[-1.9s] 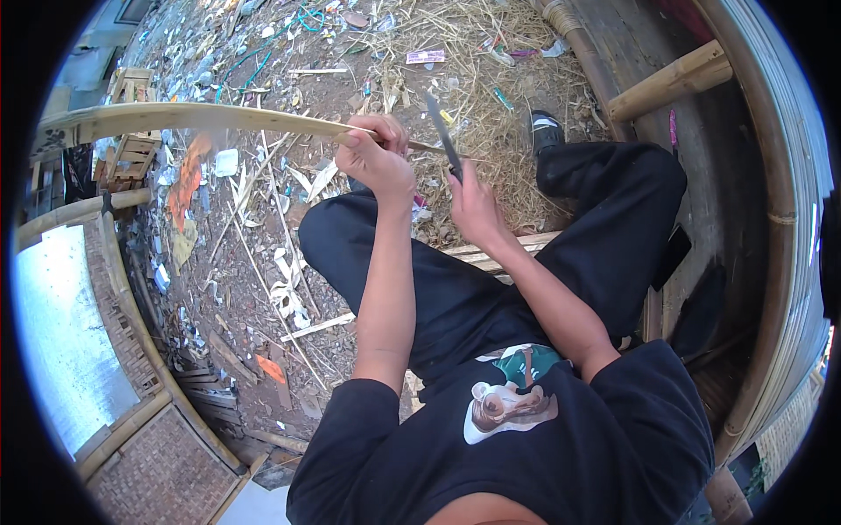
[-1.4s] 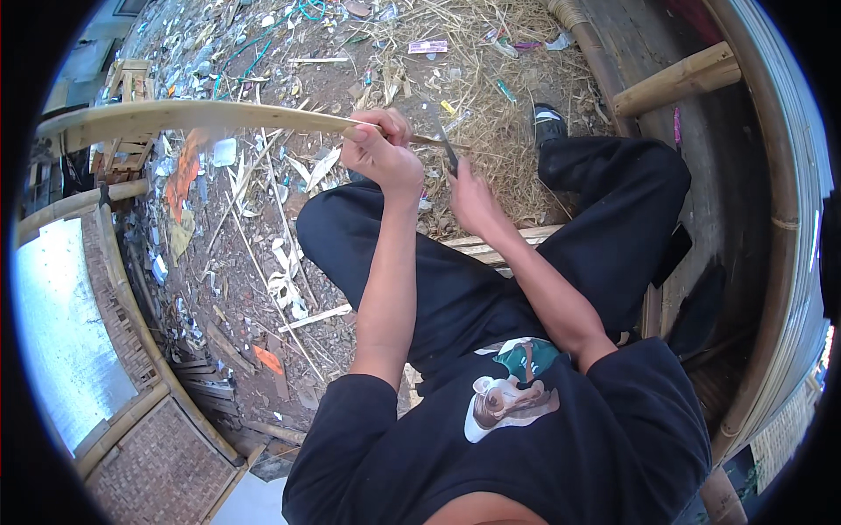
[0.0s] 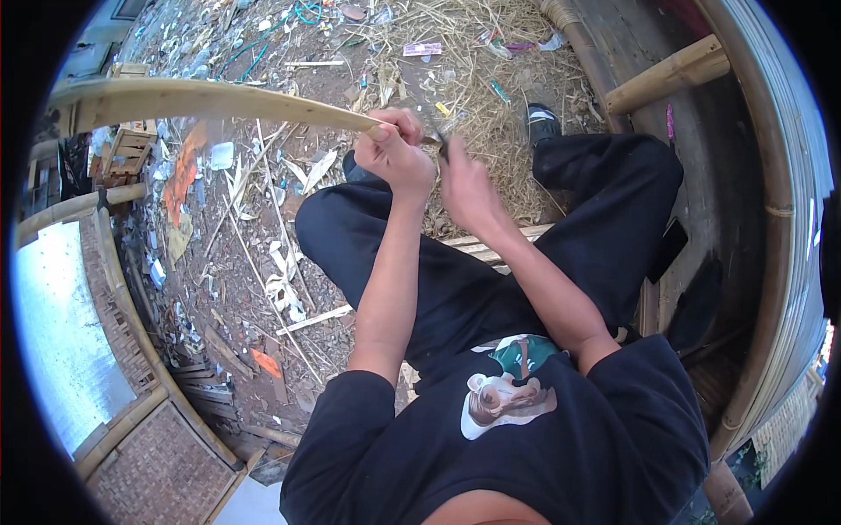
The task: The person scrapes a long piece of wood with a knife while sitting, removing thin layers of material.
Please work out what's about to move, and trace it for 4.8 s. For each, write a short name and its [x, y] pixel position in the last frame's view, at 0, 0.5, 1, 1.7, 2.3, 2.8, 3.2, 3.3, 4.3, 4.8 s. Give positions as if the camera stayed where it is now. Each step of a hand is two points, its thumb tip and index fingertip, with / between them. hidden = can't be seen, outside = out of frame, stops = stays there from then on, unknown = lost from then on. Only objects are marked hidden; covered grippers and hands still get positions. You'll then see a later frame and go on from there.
long bamboo strip: [269, 105] [274, 128] [272, 126] [272, 129] [268, 148] [264, 152] [264, 149] [263, 164] [264, 152] [263, 154]
knife with black handle: [435, 127] [424, 131] [433, 122] [444, 135] [434, 133] [433, 133] [434, 129] [435, 110] [438, 120] [452, 160]
left hand: [373, 124]/[404, 124] [352, 136]/[388, 132] [356, 139]/[389, 136] [351, 142]/[385, 135] [337, 156]/[381, 144] [339, 162]/[379, 150] [337, 162]/[376, 151] [339, 160]/[377, 150] [331, 154]/[372, 146] [313, 160]/[360, 148]
right hand: [451, 161]/[460, 146] [443, 156]/[451, 146] [443, 159]/[453, 147] [457, 168]/[464, 157] [445, 164]/[457, 156] [442, 165]/[451, 157] [442, 168]/[451, 157] [445, 161]/[454, 150] [442, 160]/[451, 157] [455, 171]/[462, 168]

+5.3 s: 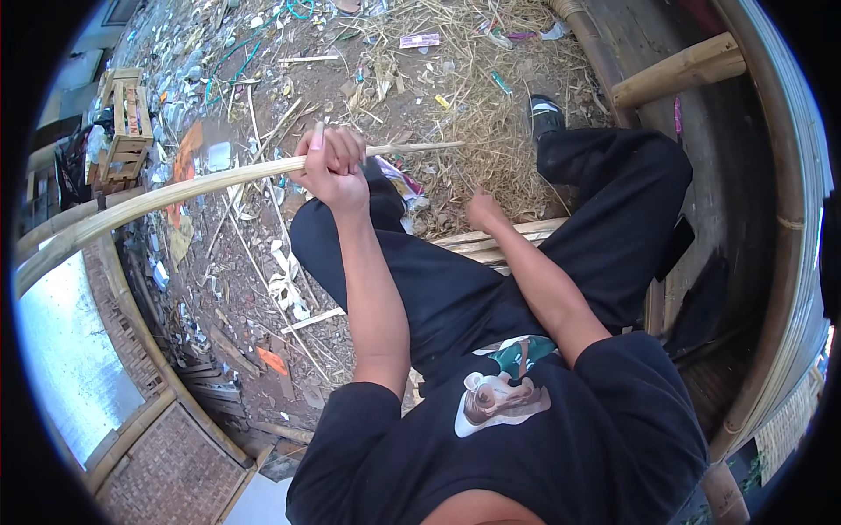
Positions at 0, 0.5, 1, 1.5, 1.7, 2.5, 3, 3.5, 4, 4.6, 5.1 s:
long bamboo strip: [243, 175] [216, 230] [136, 288] [179, 271] [195, 288] [218, 286] [216, 284] [196, 283] [198, 269] [191, 212] [258, 112]
knife with black handle: [474, 184] [489, 180] [476, 160] [441, 114] [432, 96] [453, 134] [457, 136] [452, 141] [400, 147] [472, 86] [479, 43]
left hand: [314, 133]/[330, 163] [243, 190]/[277, 197] [118, 247]/[161, 253] [95, 344]/[135, 339] [99, 380]/[135, 383] [123, 352]/[154, 363] [117, 343]/[148, 357] [87, 342]/[117, 363] [85, 335]/[111, 354] [86, 236]/[132, 250] [282, 87]/[279, 142]
right hand: [466, 195]/[476, 185] [480, 199]/[490, 186] [474, 175]/[482, 172] [441, 131]/[451, 130] [450, 121]/[460, 114] [452, 153]/[459, 146] [455, 153]/[466, 148] [459, 148]/[471, 146] [413, 163]/[425, 160] [455, 104]/[463, 116] [455, 56]/[447, 67]

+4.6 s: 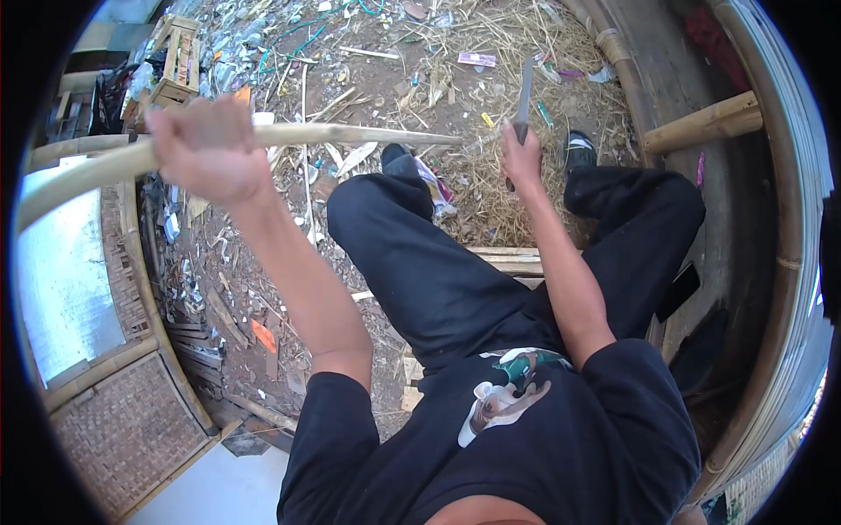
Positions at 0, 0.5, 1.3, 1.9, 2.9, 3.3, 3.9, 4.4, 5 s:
long bamboo strip: [263, 135] [344, 73] [441, 184] [459, 214] [475, 214] [473, 218] [478, 224] [480, 225] [477, 232]
knife with black handle: [523, 108] [544, 68] [519, 114] [541, 77] [517, 127] [521, 126] [499, 151] [501, 149] [524, 125]
left hand: [146, 120]/[191, 149] [373, 58]/[354, 106] [452, 185]/[445, 207] [474, 212]/[469, 223] [503, 156]/[494, 169] [504, 154]/[491, 167] [516, 176]/[495, 174] [510, 189]/[497, 176] [499, 235]/[491, 216]
right hand: [505, 121]/[509, 134] [522, 74]/[512, 83] [494, 106]/[492, 120] [535, 86]/[538, 101] [516, 137]/[534, 142] [523, 137]/[542, 140] [521, 157]/[526, 154] [533, 139]/[533, 141] [555, 124]/[554, 128]

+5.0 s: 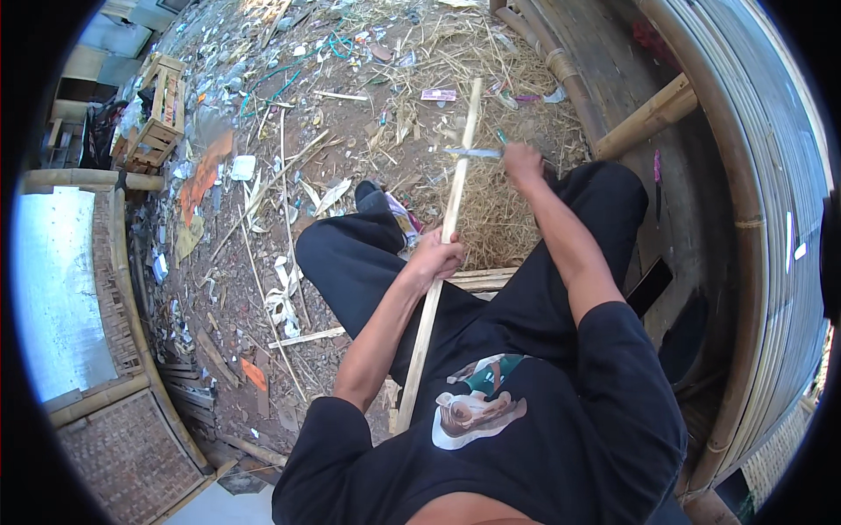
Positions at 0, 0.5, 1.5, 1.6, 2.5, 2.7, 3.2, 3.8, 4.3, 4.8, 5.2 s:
long bamboo strip: [443, 253] [434, 295] [425, 278] [424, 279] [438, 282] [439, 283] [449, 275] [436, 286] [436, 275] [431, 280] [435, 274]
knife with black handle: [485, 154] [491, 173] [466, 173] [463, 177] [444, 213] [445, 216] [479, 180] [446, 219] [463, 193] [459, 196] [454, 203]
left hand: [463, 254]/[454, 238] [445, 325]/[435, 309] [453, 241]/[456, 238] [454, 239]/[457, 237] [466, 231]/[455, 235] [467, 241]/[458, 239] [467, 273]/[459, 264] [464, 252]/[453, 242] [460, 280]/[450, 269] [459, 270]/[445, 268] [465, 268]/[448, 260]
right hand: [513, 149]/[513, 153] [516, 159]/[517, 163] [485, 185]/[491, 181] [484, 188]/[490, 184] [470, 214]/[474, 212] [470, 216]/[475, 215] [497, 194]/[499, 191] [470, 218]/[471, 217] [492, 185]/[492, 187] [484, 203]/[485, 198] [477, 208]/[477, 207]

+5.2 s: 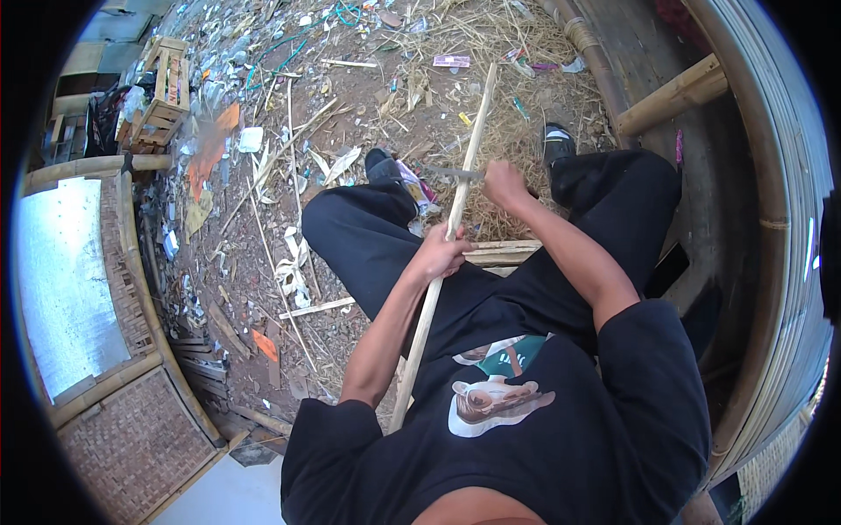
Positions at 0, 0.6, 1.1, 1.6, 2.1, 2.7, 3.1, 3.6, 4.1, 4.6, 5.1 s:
long bamboo strip: [445, 249] [448, 261] [437, 261] [451, 263] [451, 244] [447, 248] [456, 243] [462, 239] [466, 241] [472, 246] [459, 252]
knife with black handle: [467, 175] [493, 147] [449, 204] [484, 160] [494, 123] [472, 159] [488, 155] [506, 145] [480, 181] [477, 186] [486, 167]
left hand: [476, 243]/[459, 235] [469, 276]/[451, 276] [455, 223]/[446, 232] [462, 263]/[460, 276] [462, 227]/[470, 233] [469, 192]/[464, 203] [483, 191]/[471, 199] [488, 188]/[477, 200] [487, 194]/[480, 206] [488, 198]/[480, 201] [482, 205]/[475, 214]
right hand: [490, 180]/[490, 179] [511, 162]/[516, 157] [477, 199]/[477, 199] [499, 166]/[500, 163] [472, 136]/[480, 148] [489, 165]/[496, 164] [498, 166]/[514, 162] [509, 159]/[533, 162] [502, 188]/[513, 183] [502, 192]/[507, 188] [509, 164]/[511, 169]

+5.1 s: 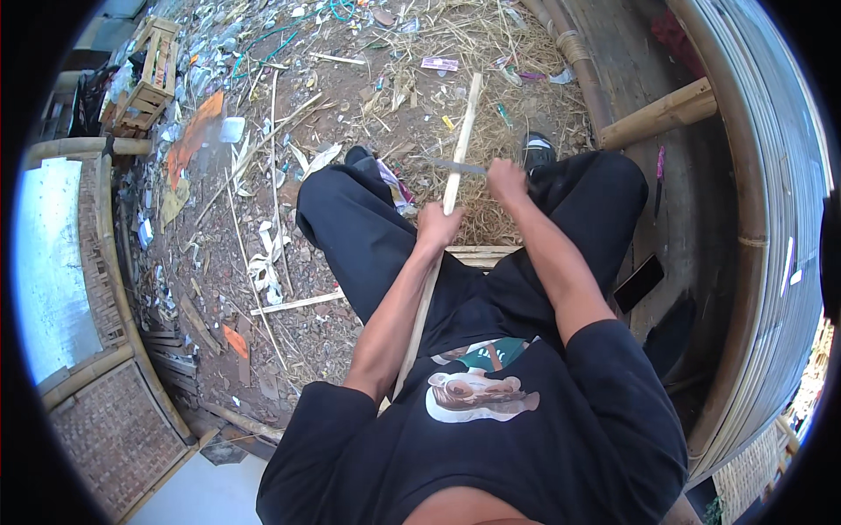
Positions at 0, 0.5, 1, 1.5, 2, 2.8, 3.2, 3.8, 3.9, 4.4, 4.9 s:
long bamboo strip: [438, 252] [433, 249] [432, 253] [438, 248] [432, 253] [432, 276] [430, 263] [423, 257] [420, 261] [427, 274] [424, 257]
knife with black handle: [469, 168] [480, 156] [470, 161] [451, 199] [452, 186] [481, 171] [474, 171] [473, 161] [460, 163] [521, 142] [455, 176]
left hand: [463, 206]/[455, 214] [454, 235]/[446, 248] [452, 232]/[444, 245] [465, 214]/[455, 222] [458, 234]/[448, 225] [445, 296]/[435, 284] [450, 258]/[437, 261] [428, 252]/[431, 270] [424, 245]/[426, 263] [428, 272]/[429, 292] [441, 228]/[448, 237]
right hand: [492, 167]/[493, 171] [508, 152]/[509, 157] [494, 168]/[498, 164] [479, 200]/[481, 199] [479, 177]/[480, 181] [507, 162]/[508, 165] [490, 184]/[491, 182] [491, 172]/[495, 173] [476, 183]/[480, 184] [521, 150]/[527, 150] [485, 180]/[488, 174]

